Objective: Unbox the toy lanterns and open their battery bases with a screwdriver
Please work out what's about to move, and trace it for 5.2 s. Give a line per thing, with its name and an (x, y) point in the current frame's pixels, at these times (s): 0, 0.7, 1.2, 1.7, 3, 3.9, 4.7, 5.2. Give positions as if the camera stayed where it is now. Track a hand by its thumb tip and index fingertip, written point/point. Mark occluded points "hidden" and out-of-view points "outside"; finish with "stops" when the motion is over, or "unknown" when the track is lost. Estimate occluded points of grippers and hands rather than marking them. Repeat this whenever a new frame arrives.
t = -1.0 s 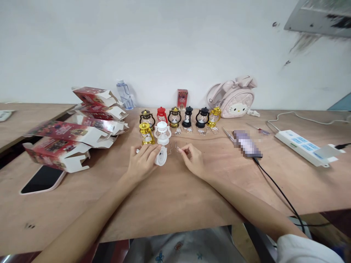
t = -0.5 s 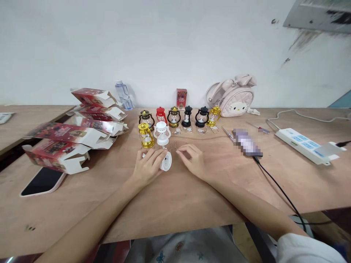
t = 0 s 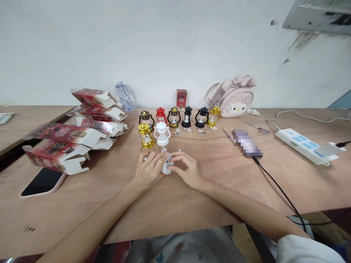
right hand: (169, 167)/(170, 163) (172, 169)/(169, 168) (177, 161)/(171, 155) (176, 158)/(173, 157) (172, 162)/(171, 163) (175, 164)/(172, 165) (174, 164)/(172, 165) (172, 158)/(177, 157)

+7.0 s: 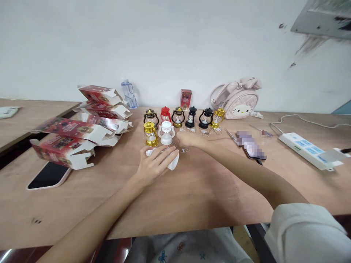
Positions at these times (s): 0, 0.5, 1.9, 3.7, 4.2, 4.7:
white toy lantern: (165, 156) (168, 156) (180, 131) (183, 132) stops
red printed cardboard box: (186, 99) (186, 99) (186, 99) (185, 92) (190, 139) (183, 157)
left hand: (171, 158)/(178, 152) (172, 162)/(181, 160) (180, 176)/(186, 168) unknown
right hand: (183, 146)/(181, 147) (172, 137)/(177, 141) (179, 127)/(182, 119) (186, 94)/(190, 81) (203, 138)/(202, 131) (197, 155)/(196, 146)

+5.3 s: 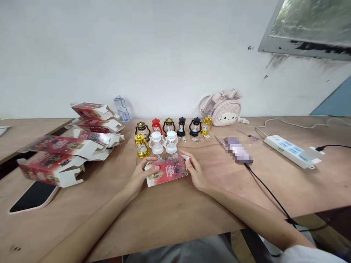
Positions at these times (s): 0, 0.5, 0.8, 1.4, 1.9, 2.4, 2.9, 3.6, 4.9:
red printed cardboard box: (167, 170) (158, 167) (159, 166) (160, 167) (162, 169) (161, 170) (161, 171) (159, 168) (148, 161)
red toy lantern: hidden hidden hidden hidden hidden hidden hidden (181, 166) (197, 144)
left hand: (161, 166)/(156, 160) (150, 159)/(154, 159) (151, 159)/(154, 159) (153, 160)/(154, 159) (155, 162)/(154, 160) (154, 162)/(154, 159) (155, 163)/(155, 160) (151, 160)/(156, 160) (138, 154)/(144, 152)
right hand: (187, 159)/(180, 152) (193, 154)/(190, 152) (191, 160)/(186, 155) (181, 165)/(180, 167) (180, 168)/(183, 151) (181, 169)/(181, 160) (182, 168)/(180, 171) (193, 164)/(188, 165) (209, 140)/(208, 143)

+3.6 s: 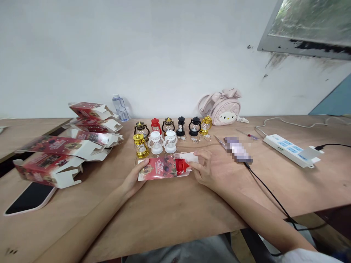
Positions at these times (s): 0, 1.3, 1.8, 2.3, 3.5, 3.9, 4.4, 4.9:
red printed cardboard box: (158, 168) (147, 161) (145, 162) (162, 171) (174, 187) (172, 191) (176, 189) (179, 192)
red toy lantern: (180, 166) (197, 144) (195, 148) stops
left hand: (150, 161)/(156, 160) (137, 154)/(143, 153) (137, 154)/(146, 154) (147, 169)/(151, 157) (154, 181)/(164, 173) (153, 190)/(162, 178) (150, 192)/(162, 178) (156, 198)/(161, 183)
right hand: (192, 164)/(187, 165) (208, 140)/(207, 143) (205, 141)/(202, 140) (191, 160)/(182, 161) (185, 175)/(171, 183) (183, 182)/(170, 184) (186, 181)/(171, 180) (187, 181)/(174, 184)

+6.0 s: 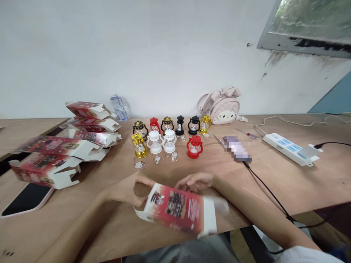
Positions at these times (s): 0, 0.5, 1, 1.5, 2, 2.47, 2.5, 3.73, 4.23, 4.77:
red printed cardboard box: (177, 210) (170, 196) (174, 184) (169, 181) (175, 183) (174, 181) (174, 183) (133, 160) (96, 148) (47, 132)
left hand: (143, 201)/(163, 197) (151, 188)/(158, 180) unknown
right hand: (187, 186)/(175, 193) (194, 174)/(171, 177) (192, 181)/(179, 180) (183, 173)/(183, 176) (185, 167)/(175, 189) (183, 184)/(173, 174) (182, 185)/(173, 175) (179, 163)/(170, 174) (177, 169)/(170, 176) (176, 171)/(172, 175)

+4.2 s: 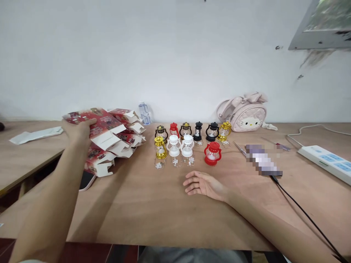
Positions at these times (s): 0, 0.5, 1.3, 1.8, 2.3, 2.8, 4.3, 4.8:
red printed cardboard box: (130, 145) (100, 131) (112, 132) stops
red toy lantern: (213, 153) (213, 153) (212, 154) (196, 166) (190, 167) (187, 165) (188, 168) (187, 169)
right hand: (194, 172)/(187, 178) (194, 174)/(189, 177) (209, 157)/(206, 153) (195, 176)/(199, 166) (194, 174)/(198, 157) (200, 167)/(199, 159) (202, 165)/(201, 169) (202, 169)/(200, 170)

